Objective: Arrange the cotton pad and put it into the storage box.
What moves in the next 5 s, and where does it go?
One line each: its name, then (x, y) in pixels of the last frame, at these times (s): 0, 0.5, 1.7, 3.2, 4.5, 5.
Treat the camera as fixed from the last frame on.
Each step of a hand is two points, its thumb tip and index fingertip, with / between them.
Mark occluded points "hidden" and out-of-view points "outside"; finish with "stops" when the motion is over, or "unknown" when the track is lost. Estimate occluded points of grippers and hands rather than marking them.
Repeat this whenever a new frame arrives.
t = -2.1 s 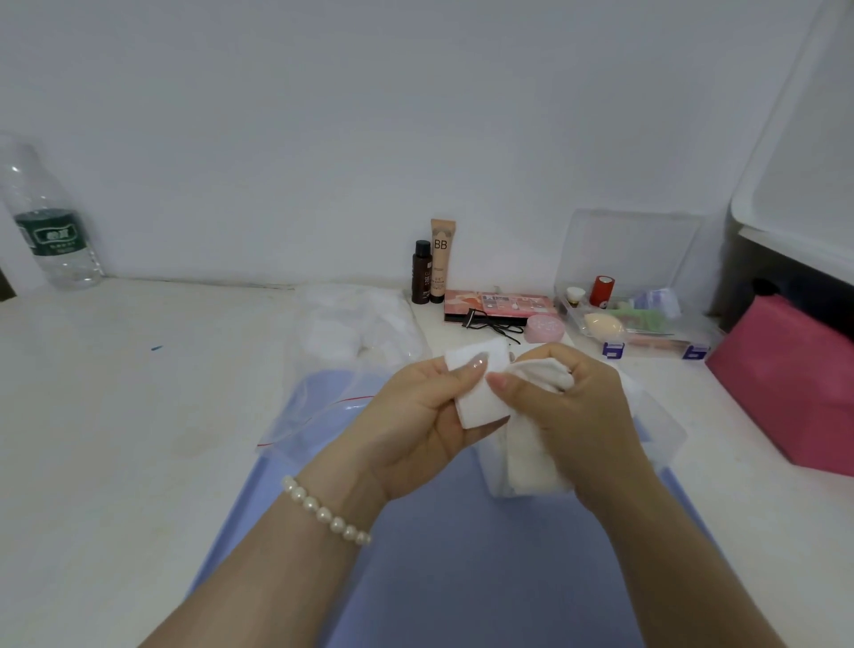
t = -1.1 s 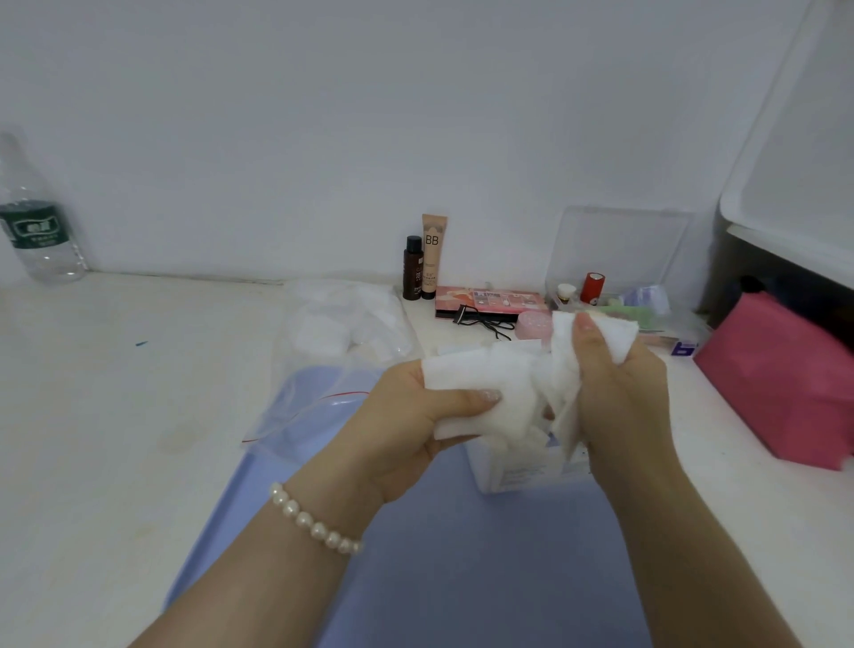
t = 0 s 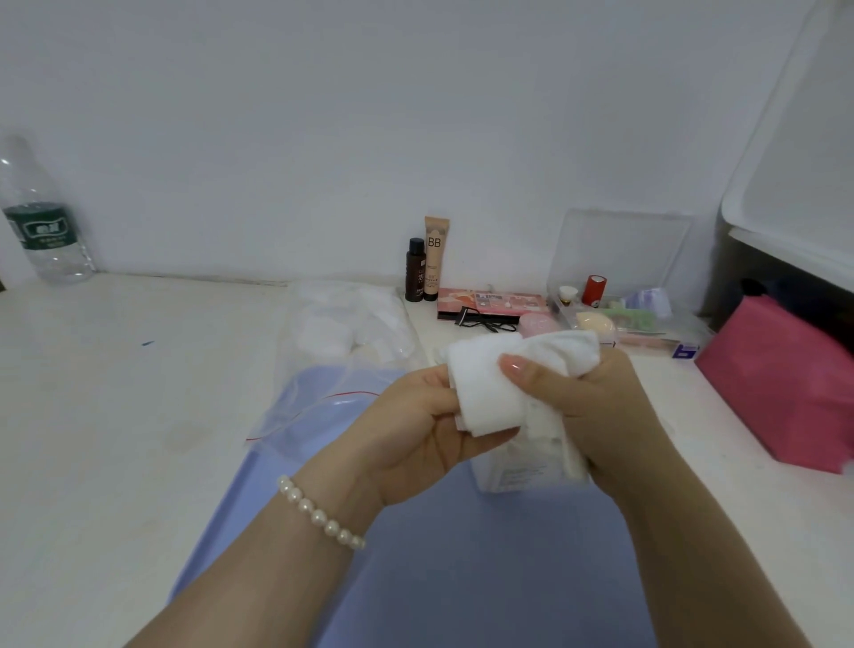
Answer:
stack of white cotton pads: (491, 383) (485, 389) (491, 383) (485, 386) (477, 379) (467, 373)
left hand: (491, 397)/(517, 372) (452, 326)/(524, 364) (472, 365)/(499, 363) (463, 347)/(507, 365) (443, 335)/(503, 352) (452, 345)/(488, 353)
right hand: (503, 360)/(508, 355) (495, 360)/(502, 364) (538, 351)/(517, 352) (522, 386)/(514, 370) (495, 346)/(498, 363) (506, 378)/(513, 367)

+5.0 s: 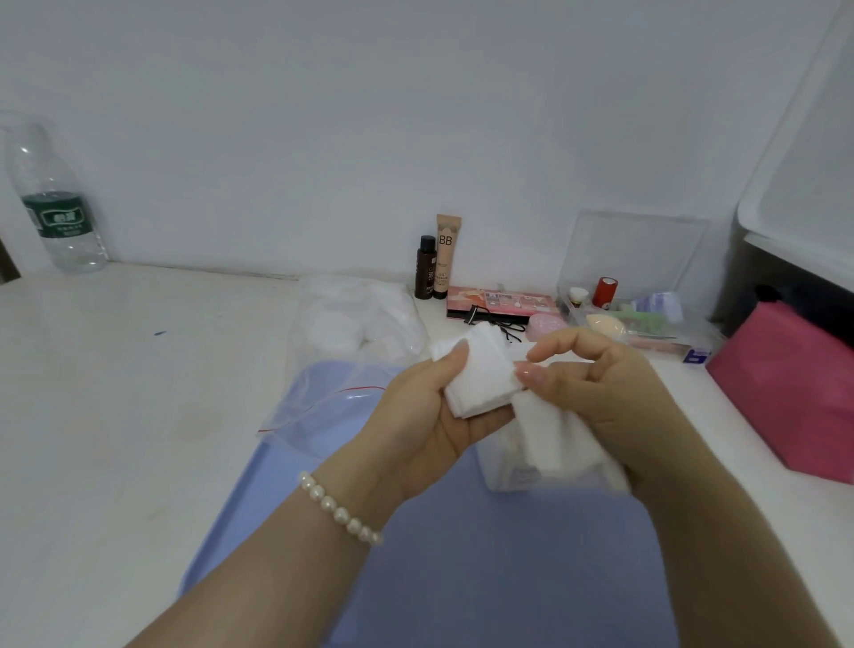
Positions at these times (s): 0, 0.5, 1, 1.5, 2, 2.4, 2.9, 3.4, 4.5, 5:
stack of white cotton pads: (480, 371) (517, 421) (519, 429) (503, 406) (508, 399) (515, 407) (513, 410) (493, 394) (525, 435) (522, 432)
left hand: (465, 343)/(501, 352) (518, 381)/(539, 393) (531, 376)/(560, 399) (525, 403)/(540, 390) (512, 366)/(538, 379) (516, 373)/(546, 382) (533, 393)/(554, 392) (511, 371)/(532, 378) (553, 479)/(578, 435) (536, 482)/(573, 419)
right hand: (522, 377)/(528, 366) (509, 371)/(510, 368) (511, 367)/(512, 366) (603, 384)/(550, 315) (531, 372)/(548, 318) (508, 373)/(526, 326) (511, 362)/(522, 317) (592, 330)/(587, 305) (496, 406)/(501, 352) (489, 434)/(508, 411)

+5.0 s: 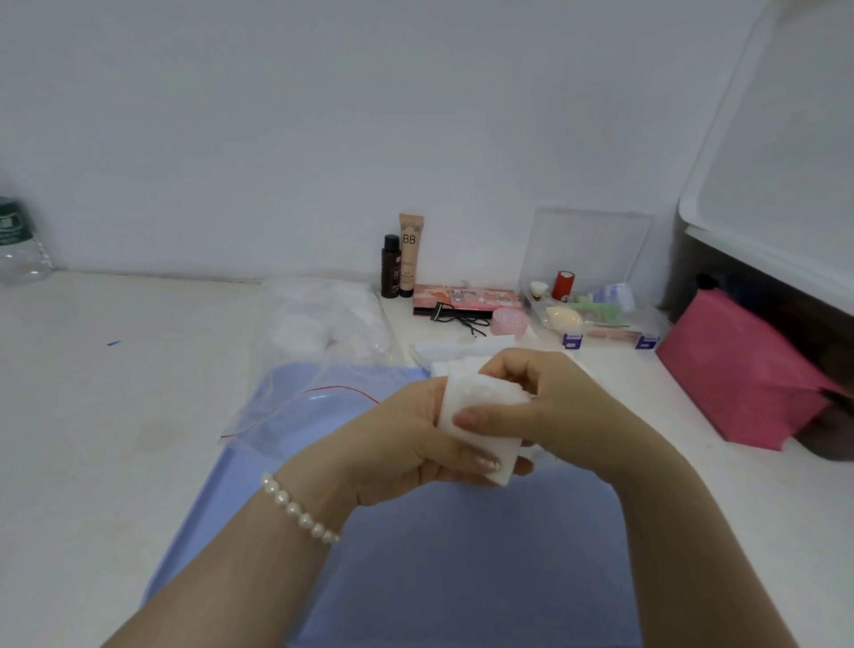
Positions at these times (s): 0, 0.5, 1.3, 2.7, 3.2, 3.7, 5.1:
stack of white cotton pads: (480, 421) (562, 376) (512, 398) hidden (490, 418) stops
clear zip bag with red seal: (319, 353) (319, 353) (319, 353) (315, 352) (308, 334) (283, 319) hidden
left hand: (494, 467)/(527, 406) (517, 435)/(523, 400) (490, 414)/(502, 410) (295, 452)/(303, 428) (255, 383)/(274, 313) (293, 348)/(323, 332) unknown
right hand: (449, 425)/(467, 402) (547, 354)/(596, 366) (493, 393)/(526, 395) (370, 404)/(405, 455) unknown

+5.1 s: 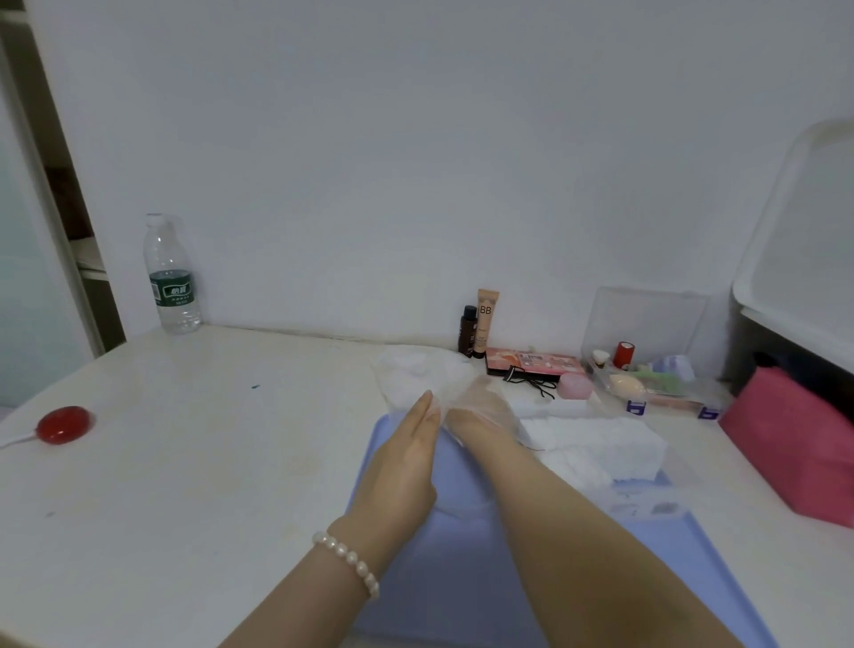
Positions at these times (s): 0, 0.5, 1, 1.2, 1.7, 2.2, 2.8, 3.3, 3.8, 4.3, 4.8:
bunch of white cotton pads: hidden hidden hidden hidden (460, 460) (468, 486) (489, 489) (505, 484) (507, 469) (498, 483) (493, 463)

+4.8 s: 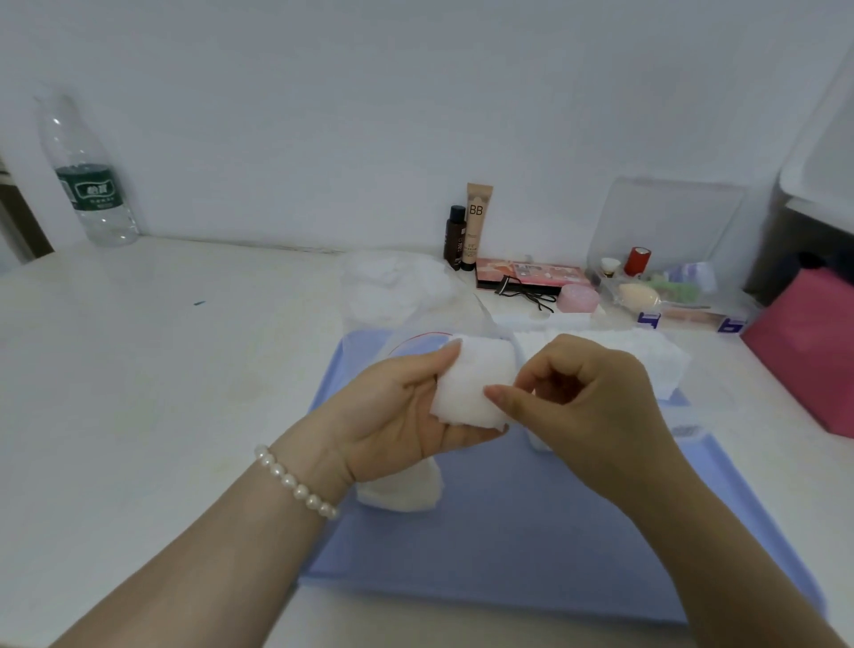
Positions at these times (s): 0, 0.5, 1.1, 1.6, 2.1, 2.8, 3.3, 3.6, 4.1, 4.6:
bunch of white cotton pads: (475, 382) (476, 376) (448, 365) (440, 365) (484, 398) (492, 413) (490, 417) (488, 422) (364, 447) (389, 476)
single white cotton pad: (402, 485) (402, 485) (402, 485) (388, 485) (501, 384) (497, 411) (493, 415) (490, 421) hidden hidden
left hand: (467, 346)/(511, 365) (464, 345)/(515, 364) (450, 347)/(481, 353) (442, 349)/(468, 347) (478, 403)/(498, 397) (474, 379)/(499, 401) (485, 393)/(522, 406) (462, 340)/(516, 393) (394, 417)/(387, 420) (401, 442)/(384, 413)
right hand: (483, 389)/(518, 399) (469, 396)/(495, 415) (483, 371)/(513, 415) (389, 485)/(415, 469) (484, 423)/(483, 372) (485, 383)/(496, 404) (467, 398)/(469, 390) (457, 411)/(472, 359) (475, 386)/(472, 411) (415, 382)/(424, 353)

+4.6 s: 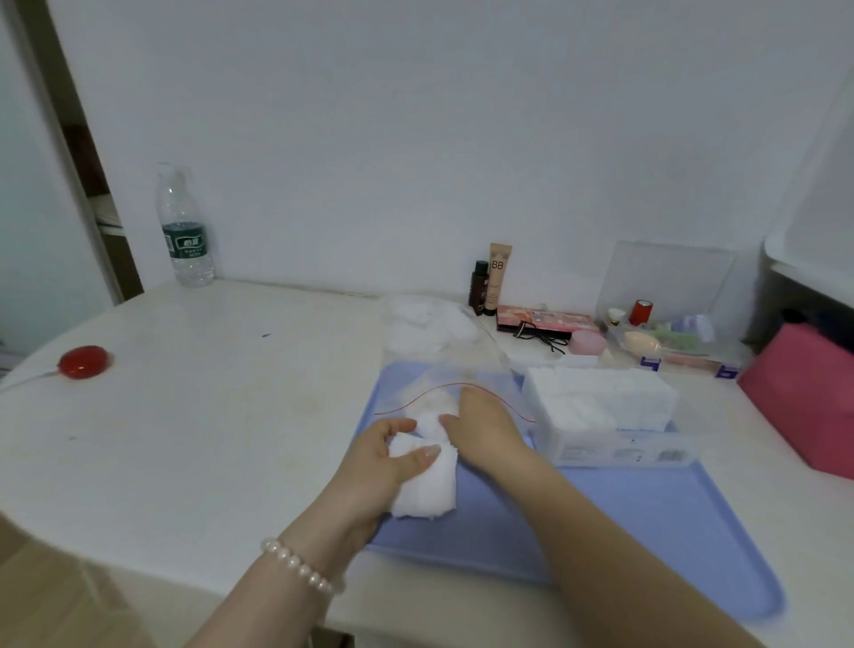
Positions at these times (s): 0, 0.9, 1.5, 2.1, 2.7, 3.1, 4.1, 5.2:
bunch of white cotton pads: (423, 476) (450, 462) (448, 470) (454, 492) (438, 459) (412, 480) (488, 451) (498, 460)
left hand: (434, 448)/(420, 426) (446, 443)/(464, 449) (467, 442)/(457, 418) (427, 414)/(460, 440) (445, 473)/(449, 393) (416, 461)/(402, 401) (482, 445)/(454, 414) (481, 440)/(488, 437)
right hand: (444, 404)/(452, 382) (464, 458)/(450, 466) (470, 449)/(477, 521) (470, 417)/(456, 465) (470, 412)/(463, 435) (430, 402)/(446, 392) (509, 464)/(503, 419) (540, 478)/(507, 419)

